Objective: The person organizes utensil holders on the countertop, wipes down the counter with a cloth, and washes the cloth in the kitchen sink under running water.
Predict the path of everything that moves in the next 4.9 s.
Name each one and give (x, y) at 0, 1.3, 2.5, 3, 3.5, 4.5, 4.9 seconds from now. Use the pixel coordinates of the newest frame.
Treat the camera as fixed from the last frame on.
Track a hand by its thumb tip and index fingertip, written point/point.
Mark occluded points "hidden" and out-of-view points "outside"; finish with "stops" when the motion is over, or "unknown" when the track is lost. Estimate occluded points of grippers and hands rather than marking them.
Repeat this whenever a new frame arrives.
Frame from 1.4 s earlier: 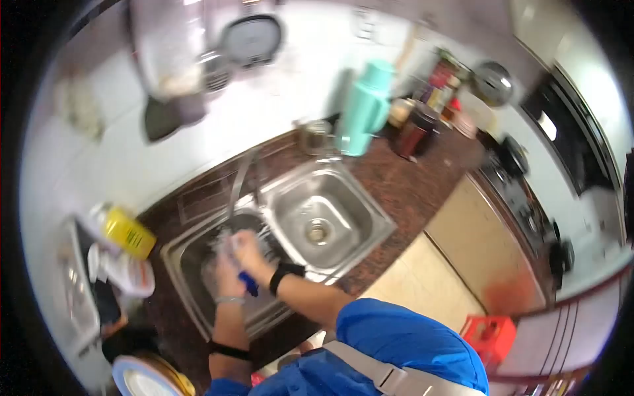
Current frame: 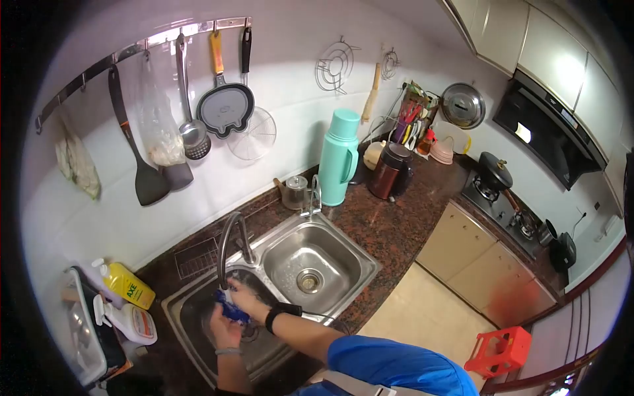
blue cloth: (232, 308) (237, 329) (235, 286) (207, 300) (234, 305) (252, 325) (258, 332)
left hand: (212, 303)/(223, 298) (217, 303)/(225, 299) (215, 292)/(212, 278) (196, 311)/(200, 303) (218, 297)/(219, 290) (271, 318)/(270, 324) (263, 339)/(257, 343)
right hand: (224, 288)/(228, 284) (214, 310)/(219, 306) (254, 279)/(252, 266) (218, 305)/(214, 293) (222, 289)/(219, 288) (242, 313)/(248, 313) (244, 314)/(244, 308)

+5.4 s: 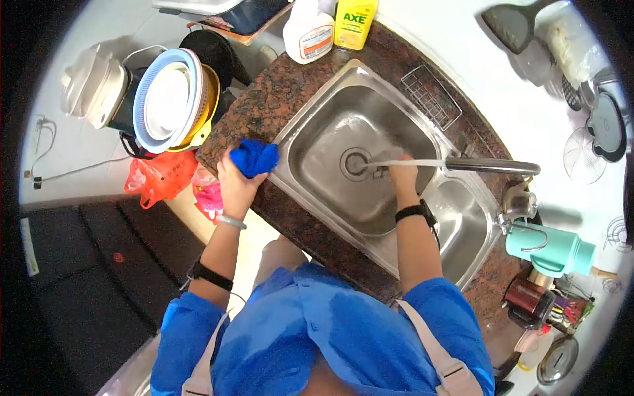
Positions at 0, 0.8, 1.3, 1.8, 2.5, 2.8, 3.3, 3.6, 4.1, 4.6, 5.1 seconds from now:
grey scouring sponge: (386, 162) (331, 127) (378, 132) (375, 165) (389, 156) (351, 157) (375, 181) (368, 164) (342, 177) (416, 154) (445, 92)
right hand: (390, 163)/(393, 159) (330, 124)/(333, 113) (372, 131)/(380, 125) (380, 163)/(383, 154) (390, 153)/(391, 148) (352, 151)/(354, 147) (372, 171)/(368, 167) (370, 158)/(370, 154) (346, 172)/(343, 167) (425, 139)/(424, 136) (489, 181)/(478, 175)

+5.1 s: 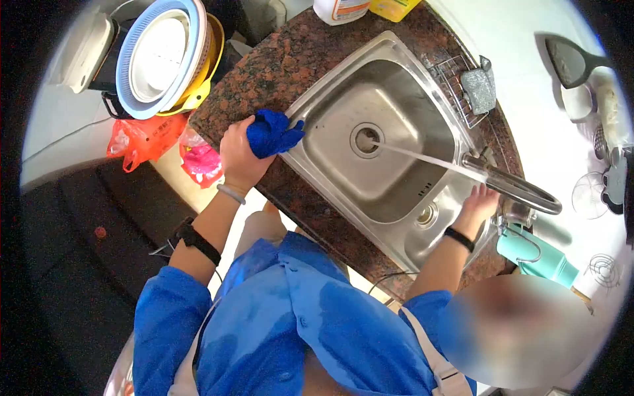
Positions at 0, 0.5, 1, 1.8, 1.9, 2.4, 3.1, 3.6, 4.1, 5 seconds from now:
grey scouring sponge: (478, 89) (478, 89) (478, 85) (334, 143) (328, 140) (347, 149) (478, 128) (493, 155) (495, 159) (371, 141)
metal faucet lever handle: (484, 154) (488, 158) (484, 152) (472, 136) (472, 136) (472, 136) (481, 146) (485, 150) (489, 157) (485, 154)
right hand: (501, 188)/(491, 179) (508, 182)/(498, 164) (484, 94)/(500, 98) (331, 136)/(335, 129) (328, 134)/(331, 130) (344, 142)/(347, 135) (481, 123)/(487, 121) (505, 156)/(502, 145) (499, 165)/(505, 151) (376, 132)/(379, 121)

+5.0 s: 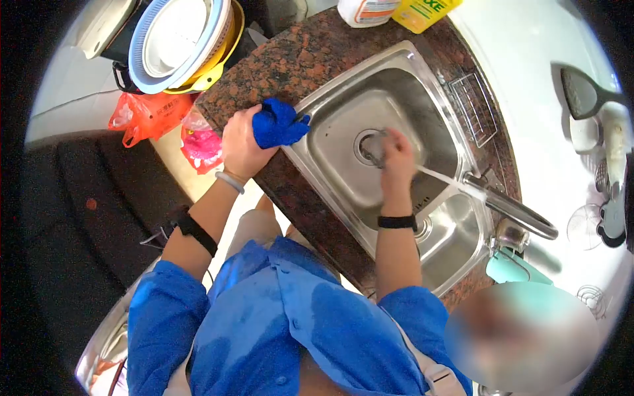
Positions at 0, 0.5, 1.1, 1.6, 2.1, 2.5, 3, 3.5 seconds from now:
blue cloth: (278, 124) (278, 123) (279, 124) (278, 124) (279, 124) (282, 126) (349, 249) (399, 323)
grey scouring sponge: (375, 148) (406, 166) (437, 149) (479, 125) stops
left hand: (275, 137)/(262, 106) (274, 140)/(259, 105) (275, 139)/(262, 106) (278, 138)/(263, 106) (278, 137)/(264, 107) (278, 141)/(269, 110) (331, 246)/(347, 229) (397, 323)/(408, 306)
right hand: (382, 139)/(387, 129) (408, 154)/(413, 144) (449, 147)/(454, 139) (402, 138)/(385, 136) (407, 157)/(391, 157) (507, 203)/(495, 191) (518, 227)/(506, 201) (394, 339)/(406, 327)

